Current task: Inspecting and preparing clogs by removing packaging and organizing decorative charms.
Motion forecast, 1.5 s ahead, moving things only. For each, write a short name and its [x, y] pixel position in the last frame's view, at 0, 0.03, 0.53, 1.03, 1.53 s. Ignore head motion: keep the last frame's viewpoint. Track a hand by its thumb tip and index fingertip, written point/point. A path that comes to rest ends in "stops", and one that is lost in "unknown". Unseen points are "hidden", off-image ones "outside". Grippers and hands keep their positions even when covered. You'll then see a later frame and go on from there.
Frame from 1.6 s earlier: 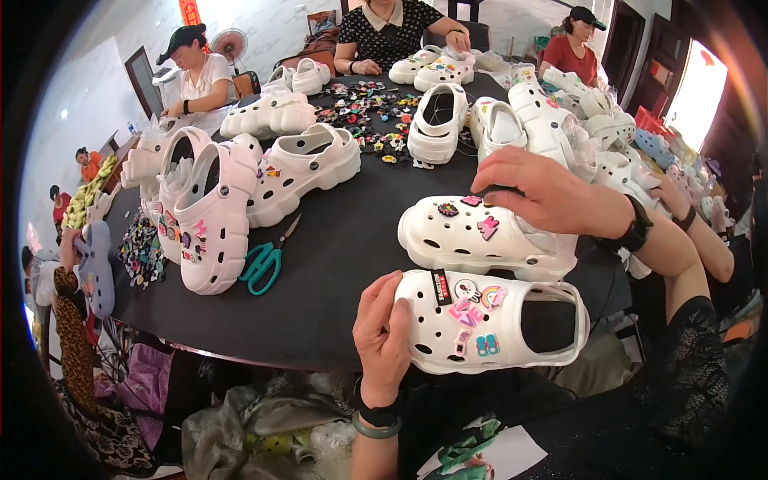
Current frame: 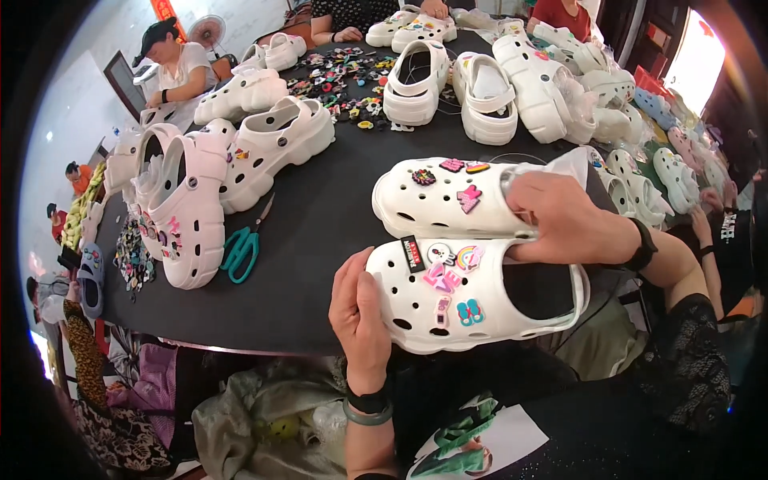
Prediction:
white clog with rainbow, bunny and flip-flop charms: [478, 294] [476, 293] [477, 291] [475, 312] [471, 313]
white clog with pink charms and paper stuffing: [474, 199] [473, 198] [474, 196] [483, 206] [522, 209]
left hand: [364, 276]/[371, 252] [361, 276]/[370, 251] [359, 282]/[358, 248] [400, 290]/[405, 253] [306, 270]/[305, 251]
right hand: [510, 255]/[519, 210] [511, 256]/[522, 216] [510, 245]/[520, 224] [495, 268]/[503, 248] [538, 267]/[547, 249]

